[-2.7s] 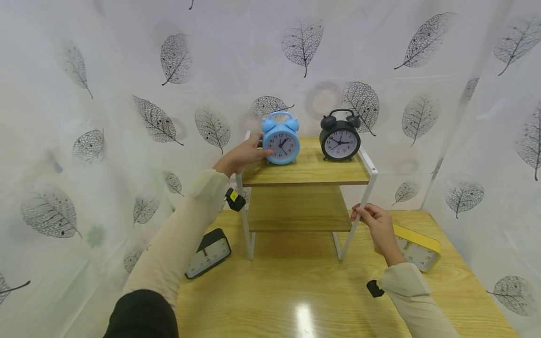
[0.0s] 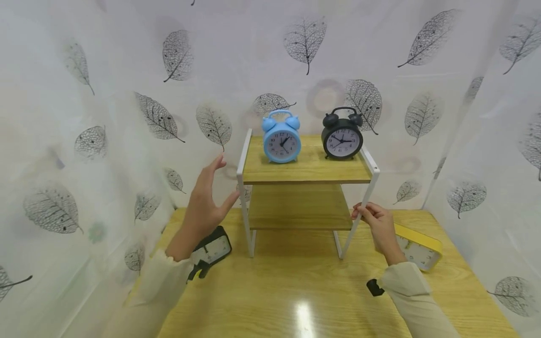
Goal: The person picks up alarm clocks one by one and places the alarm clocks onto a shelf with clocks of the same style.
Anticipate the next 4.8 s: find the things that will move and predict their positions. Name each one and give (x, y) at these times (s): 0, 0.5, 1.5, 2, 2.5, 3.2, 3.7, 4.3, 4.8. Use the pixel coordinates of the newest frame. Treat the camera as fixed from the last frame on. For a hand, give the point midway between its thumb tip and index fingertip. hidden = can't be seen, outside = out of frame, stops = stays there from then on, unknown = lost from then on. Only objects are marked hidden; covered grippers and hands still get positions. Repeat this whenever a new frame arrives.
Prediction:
left hand: (229, 175) (205, 205) (185, 241) (187, 249) (191, 254) (193, 255) stops

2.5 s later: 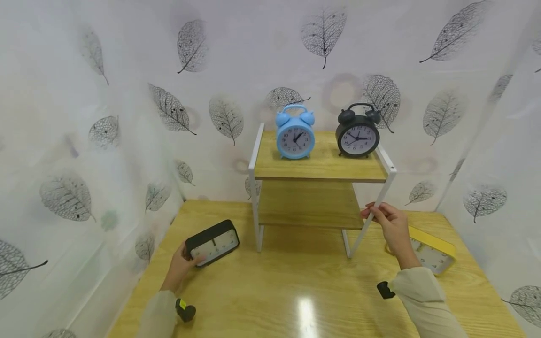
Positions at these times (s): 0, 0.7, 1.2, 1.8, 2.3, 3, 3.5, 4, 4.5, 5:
black rectangular alarm clock: (212, 243) (213, 242) (213, 242) (213, 243) (213, 242) (212, 244) (224, 248) (237, 244) (234, 243) (220, 234)
left hand: (200, 247) (202, 248) (203, 249) (203, 250) (203, 250) (198, 253) (209, 251) (220, 245) (216, 243) (203, 235)

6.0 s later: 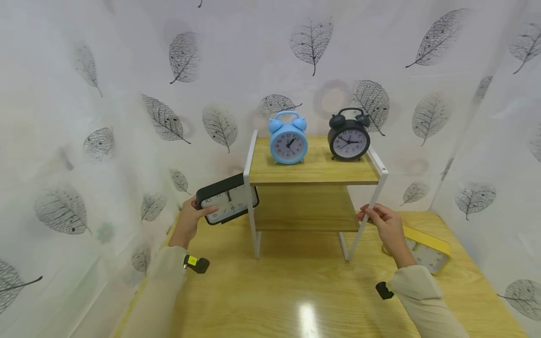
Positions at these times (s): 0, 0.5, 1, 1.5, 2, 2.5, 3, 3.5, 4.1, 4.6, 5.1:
black rectangular alarm clock: (227, 199) (248, 197) (266, 195) (274, 194) stops
left hand: (214, 204) (233, 199) (250, 196) (262, 191) (266, 185) (266, 185) (266, 184) (248, 191) (235, 207) (250, 213) (251, 213)
right hand: (364, 209) (364, 210) (364, 210) (363, 211) (364, 211) (364, 211) (363, 211) (363, 211) (364, 211) (364, 210) (412, 213)

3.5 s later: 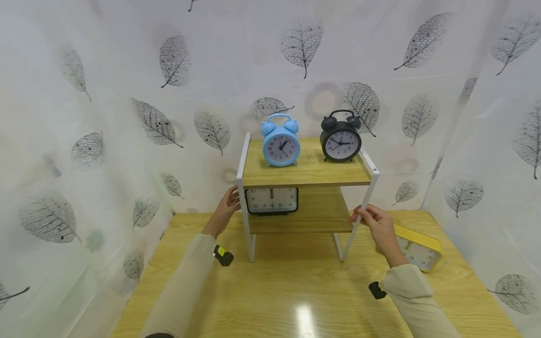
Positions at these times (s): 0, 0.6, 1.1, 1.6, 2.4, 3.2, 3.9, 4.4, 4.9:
left hand: (242, 193) (229, 210) (244, 216) stops
right hand: (356, 211) (356, 211) (357, 210) (404, 212) (436, 238) (421, 250) (420, 252) (421, 252) (429, 243)

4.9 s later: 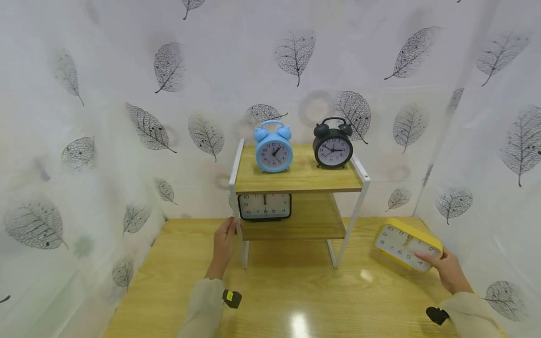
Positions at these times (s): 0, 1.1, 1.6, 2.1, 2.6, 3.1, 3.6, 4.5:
yellow rectangular alarm clock: (408, 245) (368, 202) (340, 201) (327, 201) (322, 201) stops
right hand: (421, 249) (379, 200) (353, 199) (337, 193) (339, 194) (331, 192) stops

